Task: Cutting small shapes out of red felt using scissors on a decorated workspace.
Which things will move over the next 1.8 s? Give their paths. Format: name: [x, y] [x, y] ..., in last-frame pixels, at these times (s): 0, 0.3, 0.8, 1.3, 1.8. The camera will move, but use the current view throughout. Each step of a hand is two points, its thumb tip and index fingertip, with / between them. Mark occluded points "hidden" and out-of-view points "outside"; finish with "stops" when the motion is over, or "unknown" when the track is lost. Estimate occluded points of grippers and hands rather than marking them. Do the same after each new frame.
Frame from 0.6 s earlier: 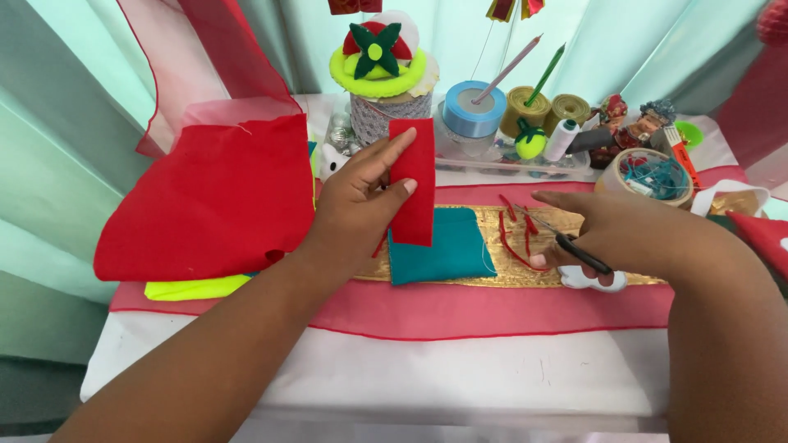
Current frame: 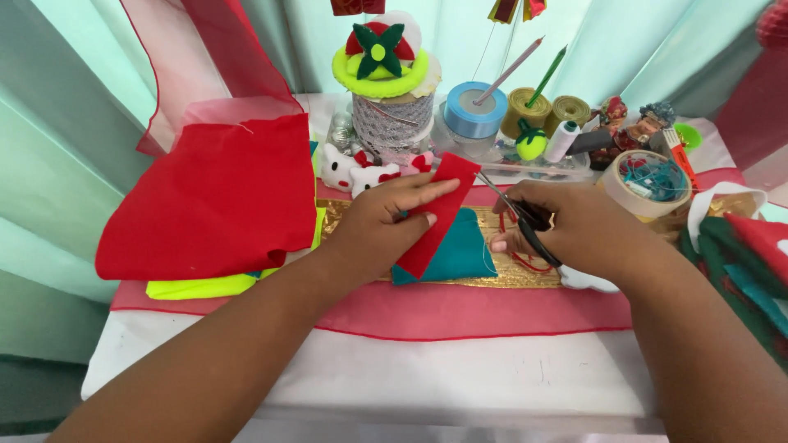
red felt strip: [438, 215] [443, 223] [445, 230] [444, 220] [405, 188]
black-handled scissors: [518, 214] [519, 213] [523, 197] [521, 189] [539, 229]
left hand: [423, 224]/[456, 188] [427, 234]/[462, 198] [438, 237]/[467, 195] [437, 220]/[435, 139] [410, 175]/[431, 168]
right hand: [500, 247]/[505, 206] [496, 249]/[504, 214] [492, 224]/[493, 189] [489, 208]/[506, 158] [559, 248]/[540, 200]

